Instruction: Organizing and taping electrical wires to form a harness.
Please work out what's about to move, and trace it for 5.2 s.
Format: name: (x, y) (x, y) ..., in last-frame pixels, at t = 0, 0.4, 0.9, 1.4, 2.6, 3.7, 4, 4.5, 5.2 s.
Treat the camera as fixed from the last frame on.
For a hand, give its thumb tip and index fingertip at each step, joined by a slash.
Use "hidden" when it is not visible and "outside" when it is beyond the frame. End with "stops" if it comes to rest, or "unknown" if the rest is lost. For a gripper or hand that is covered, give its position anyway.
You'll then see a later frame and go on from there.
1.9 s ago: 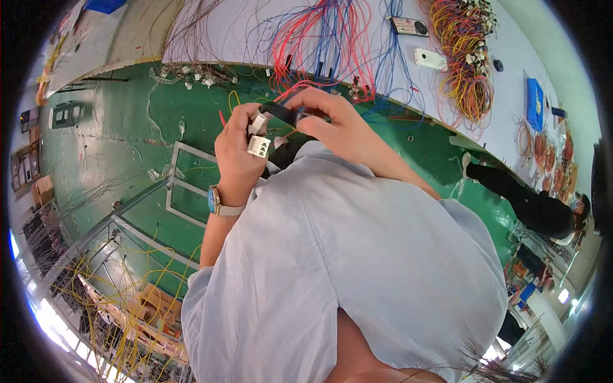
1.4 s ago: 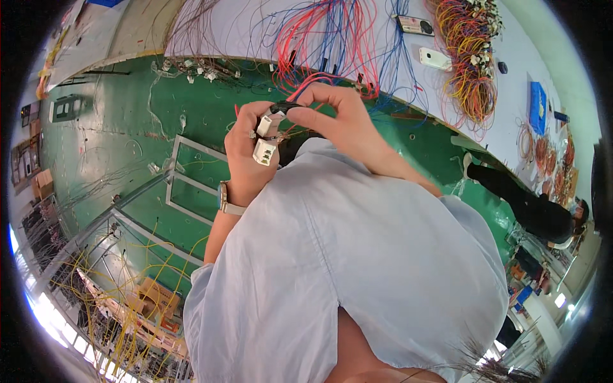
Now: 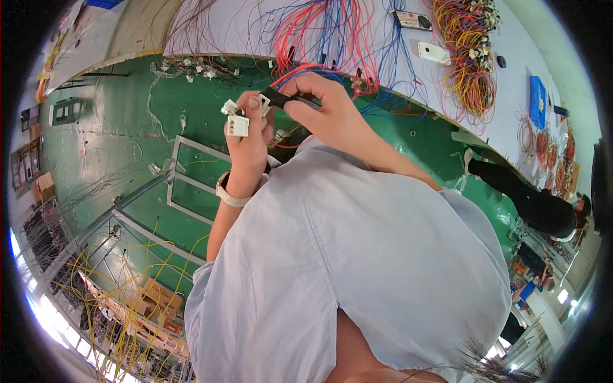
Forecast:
black electrical tape roll: (299, 100) (286, 94) (270, 88) (271, 82) (260, 91) (261, 91) (294, 116) (295, 119) (268, 93)
wire harness with white connectors: (271, 98) (271, 103) (272, 98) (284, 110) (277, 117) (270, 117) (265, 111) (272, 116) (270, 117)
left hand: (255, 98)/(267, 96) (255, 106)/(261, 101) (251, 96)/(265, 105) (274, 114)/(271, 120) (263, 116)/(270, 123) (254, 117)/(261, 127) (251, 114)/(253, 125) (269, 122)/(270, 121) (264, 113)/(274, 128)
right hand: (288, 107)/(290, 100) (283, 112)/(287, 108) (286, 101)/(282, 76) (294, 92)/(275, 87) (291, 109)/(282, 80) (298, 109)/(288, 82) (303, 93)/(276, 99) (288, 133)/(273, 102) (282, 115)/(268, 83)

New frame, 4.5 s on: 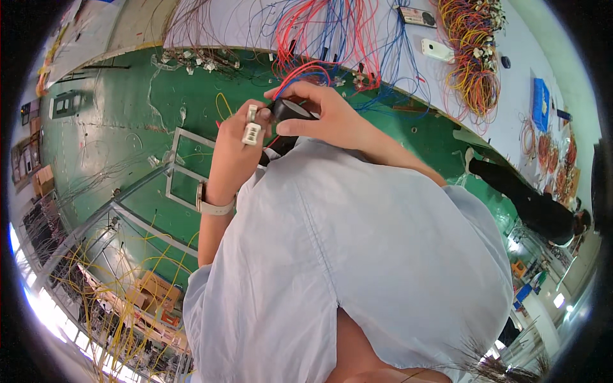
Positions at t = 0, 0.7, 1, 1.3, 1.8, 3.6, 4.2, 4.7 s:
black electrical tape roll: (293, 114) (266, 87) (281, 116) (303, 148) (336, 155) (327, 189) (313, 120) (309, 111)
wire harness with white connectors: (269, 110) (268, 111) (271, 120) (279, 130) (314, 132) (311, 168) (306, 138) (275, 120)
left hand: (266, 116)/(268, 115) (261, 107)/(271, 123) (263, 114)/(273, 124) (269, 129)/(275, 139) (314, 141)/(309, 141) (307, 171)/(305, 168) (298, 138)/(308, 142) (272, 147)/(260, 108)
right hand: (286, 127)/(271, 96) (280, 109)/(266, 77) (295, 118)/(282, 113) (300, 134)/(287, 129) (329, 135)/(319, 130) (322, 190)/(324, 196) (317, 129)/(306, 117) (296, 113)/(284, 110)

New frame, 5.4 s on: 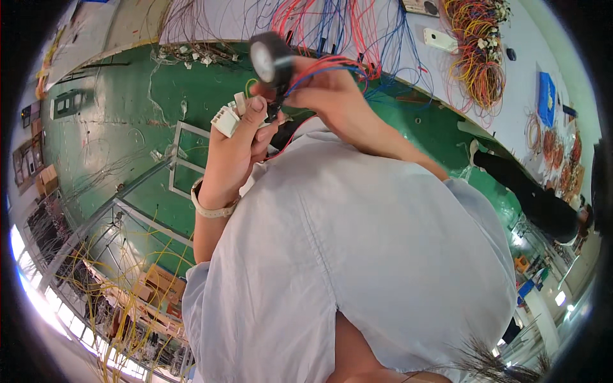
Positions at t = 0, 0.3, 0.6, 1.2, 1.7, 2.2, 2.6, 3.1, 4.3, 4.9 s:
black electrical tape roll: (271, 60) (299, 104) (294, 94) (298, 106) (335, 126) (332, 141) (323, 138) (295, 88) (294, 113) (307, 90)
wire harness with white connectors: (272, 110) (264, 95) (264, 92) (268, 100) (278, 122) (292, 118) (290, 120) (292, 133) (254, 117) (277, 151)
left hand: (256, 96)/(275, 107) (249, 92)/(256, 98) (251, 91)/(258, 96) (261, 96)/(263, 97) (269, 127)/(264, 103) (273, 135)/(282, 105) (277, 114)/(275, 117) (272, 125)/(285, 138) (242, 120)/(247, 125) (275, 158)/(268, 173)
right hand: (294, 93)/(266, 71) (298, 89)/(272, 77) (292, 114)/(273, 78) (298, 113)/(278, 93) (337, 74)/(303, 115) (334, 109)/(306, 114) (315, 141)/(305, 119) (305, 119)/(294, 84) (302, 115)/(270, 96) (313, 110)/(267, 70)

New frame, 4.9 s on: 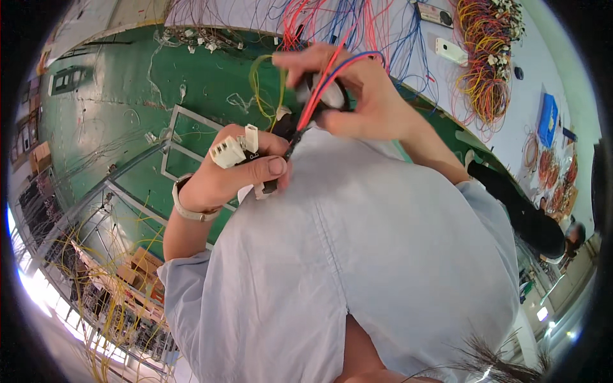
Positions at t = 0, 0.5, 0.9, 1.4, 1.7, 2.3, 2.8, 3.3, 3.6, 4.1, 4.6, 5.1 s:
black electrical tape roll: (324, 95) (306, 113) (318, 114) (334, 128) (341, 146) (347, 133) (318, 113) (329, 100) (360, 152) (345, 123) (352, 133) (349, 103)
wire harness with white connectors: (286, 155) (268, 131) (277, 123) (297, 121) (305, 118) (311, 137) (298, 143) (309, 154) (295, 153) (309, 146) (297, 142) (309, 140)
left hand: (284, 163)/(274, 177) (265, 138)/(271, 142) (278, 127)/(283, 131) (301, 131)/(291, 129) (300, 122)/(296, 116) (310, 133)/(315, 143) (292, 140)/(297, 147) (304, 163)/(302, 169) (288, 157)/(287, 165) (305, 147)/(298, 170) (288, 140)/(285, 171) (303, 136)/(300, 162)
right hand: (327, 116)/(285, 70) (315, 97)/(284, 98) (310, 112)/(280, 101) (330, 114)/(301, 108) (334, 133)/(321, 131) (330, 132)/(328, 113) (345, 108)/(305, 111) (332, 122)/(310, 73) (376, 128)/(322, 139) (344, 144)/(311, 107) (394, 117)/(323, 125) (332, 131)/(314, 93)

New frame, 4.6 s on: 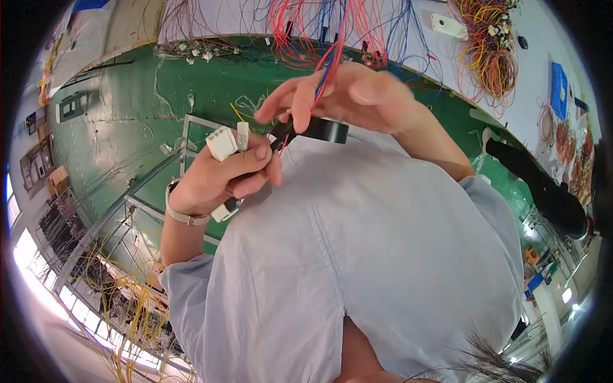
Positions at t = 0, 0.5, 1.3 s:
black electrical tape roll: (321, 130) (326, 97) (311, 105)
wire harness with white connectors: (277, 145) (290, 141) (281, 120)
left hand: (265, 145)/(271, 174) (282, 138)/(285, 164) (276, 117)/(287, 139)
right hand: (362, 105)/(294, 126) (314, 128)/(287, 93) (311, 131)/(277, 101)

